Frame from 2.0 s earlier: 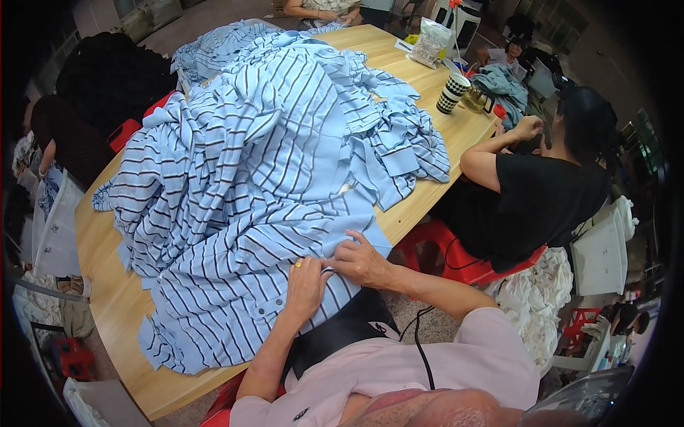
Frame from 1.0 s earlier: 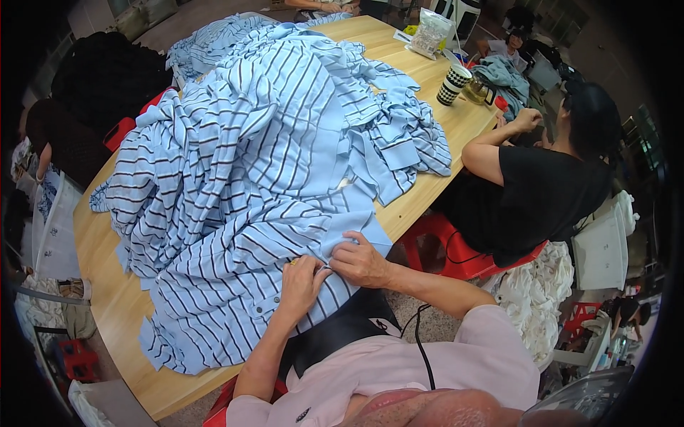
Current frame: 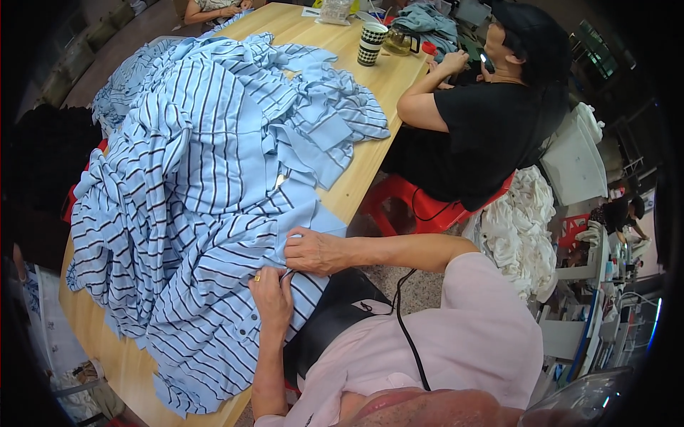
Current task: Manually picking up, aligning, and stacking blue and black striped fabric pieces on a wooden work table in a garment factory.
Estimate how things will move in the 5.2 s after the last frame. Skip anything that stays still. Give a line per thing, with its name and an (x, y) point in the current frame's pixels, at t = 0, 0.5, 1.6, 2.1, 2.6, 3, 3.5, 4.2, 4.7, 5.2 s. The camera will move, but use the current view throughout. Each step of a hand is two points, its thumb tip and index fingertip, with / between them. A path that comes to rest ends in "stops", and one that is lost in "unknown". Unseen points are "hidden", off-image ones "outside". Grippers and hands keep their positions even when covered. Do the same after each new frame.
light blue striped shirt: (233, 290) (230, 295) (255, 279) (242, 299) (229, 316) (225, 312) (233, 300) (249, 304) (231, 278) (168, 351)
left hand: (288, 277)/(284, 275) (284, 276)/(281, 277) (311, 305)/(299, 274) (295, 330)/(267, 298) (269, 342)/(248, 319) (265, 343)/(242, 326) (261, 343)/(248, 330) (298, 296)/(229, 262) (184, 316)/(174, 278) (58, 354)/(53, 290)
right hand: (299, 270)/(299, 265) (297, 275)/(300, 270) (308, 265)/(303, 256) (312, 244)/(299, 247) (310, 269)/(285, 244) (307, 271)/(287, 223) (296, 234)/(305, 223) (317, 220)/(315, 212) (314, 202)/(296, 175) (284, 354)/(202, 277)

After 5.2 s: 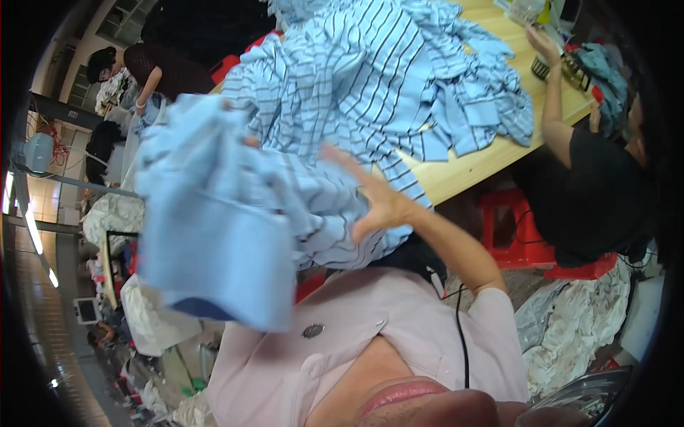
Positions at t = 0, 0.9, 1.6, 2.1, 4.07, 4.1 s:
light blue striped shirt: (251, 203) (377, 180) hidden hidden hidden hidden
light blue striped shirt: (385, 80) (385, 80) (385, 80) (387, 114) (371, 91) (371, 91)
left hand: (163, 150)/(191, 109) (347, 205)/(329, 181) (344, 205)/(331, 184) (342, 199)/(331, 180) (302, 62)/(335, 64) (301, 64)/(334, 66)
right hand: (343, 241)/(322, 155) (438, 169)/(423, 135) (380, 114)/(385, 89) (412, 164)/(418, 137) (445, 161)/(443, 124) (445, 161)/(443, 123)

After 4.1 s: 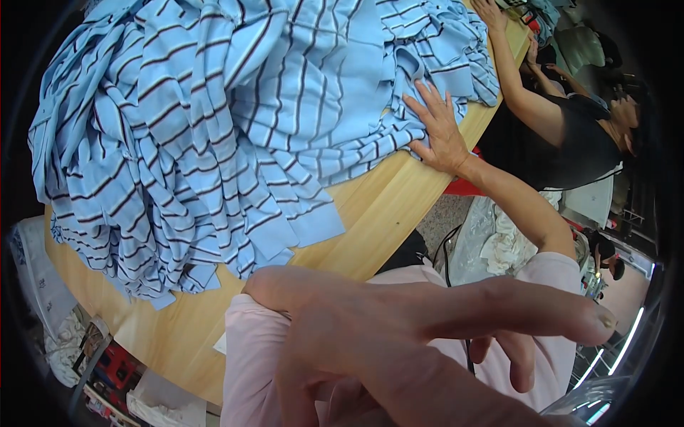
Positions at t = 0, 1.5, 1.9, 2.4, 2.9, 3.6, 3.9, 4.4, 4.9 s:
left hand: (503, 422)/(555, 342) (502, 424)/(535, 325) outside/(536, 384) outside/(508, 370) outside/(514, 402) (458, 416)/(522, 397) (458, 425)/(523, 409) outside/(498, 361) outside/(503, 325)

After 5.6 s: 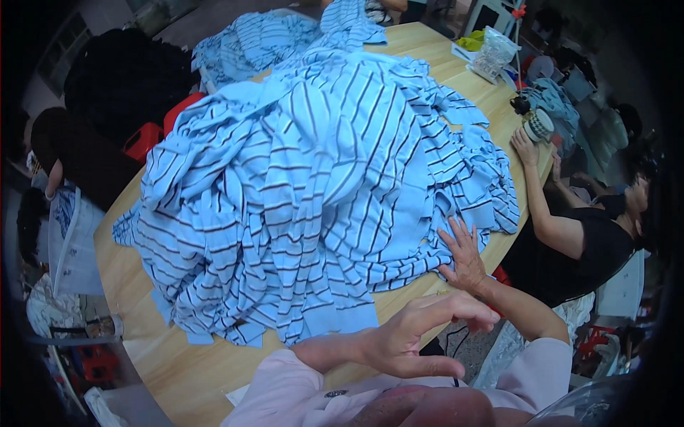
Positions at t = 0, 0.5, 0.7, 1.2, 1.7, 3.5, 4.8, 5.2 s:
light blue striped shirt: (208, 128) (208, 128) (208, 128) (223, 129) (253, 226) (347, 388) (205, 406) (168, 408)
left hand: (456, 384)/(490, 315) (473, 318)/(478, 268) (432, 261)/(419, 214) (235, 109)/(219, 89) (195, 139)/(207, 146) (263, 369)/(275, 350) (187, 384)/(181, 344) (203, 381)/(197, 345)
right hand: (438, 268)/(440, 231) (442, 265)/(443, 227) (442, 263)/(442, 227) (435, 261)/(437, 225) (432, 258)/(436, 223) (444, 339)/(447, 338) (344, 421)/(330, 407) (331, 388)/(307, 365)

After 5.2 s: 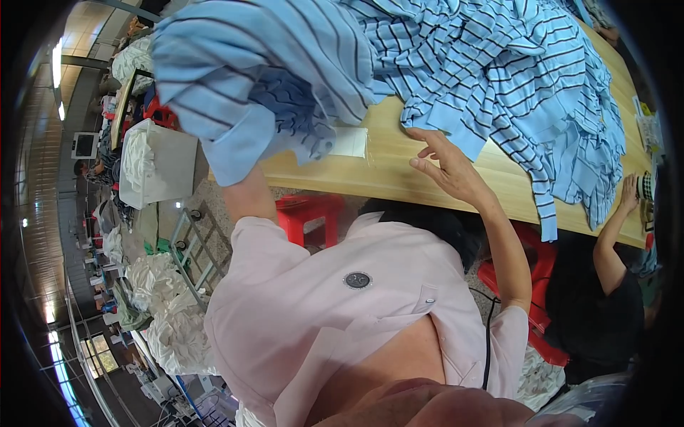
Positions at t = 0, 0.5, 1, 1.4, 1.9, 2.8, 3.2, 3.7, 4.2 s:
light blue striped shirt: (262, 75) (311, 110) (355, 136) (463, 169) (479, 178) (502, 184) (495, 195) (491, 191) (487, 176)
left hand: (313, 83)/(330, 65) (234, 40)/outside (435, 134)/(445, 146) (500, 209)/(503, 207) (471, 174)/(480, 144) (484, 222)/(493, 187) (493, 157)/(500, 125) (488, 143)/(490, 141) (478, 155)/(486, 151)
right hand: (412, 162)/(410, 131) (428, 164)/(426, 139) (437, 136)/(428, 122) (474, 179)/(460, 176) (525, 178)/(514, 153) (537, 167)/(531, 140) (506, 190)/(506, 162) (495, 201)/(502, 184) (489, 174)/(488, 142)

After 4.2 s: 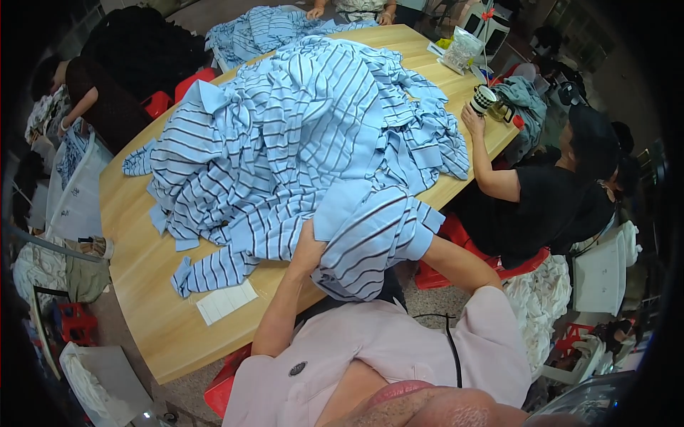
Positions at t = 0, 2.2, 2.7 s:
light blue striped shirt: (353, 235) (336, 139) (339, 153)
left hand: (335, 226)/(339, 216) (129, 242)/(127, 259) (158, 176)/(179, 161)

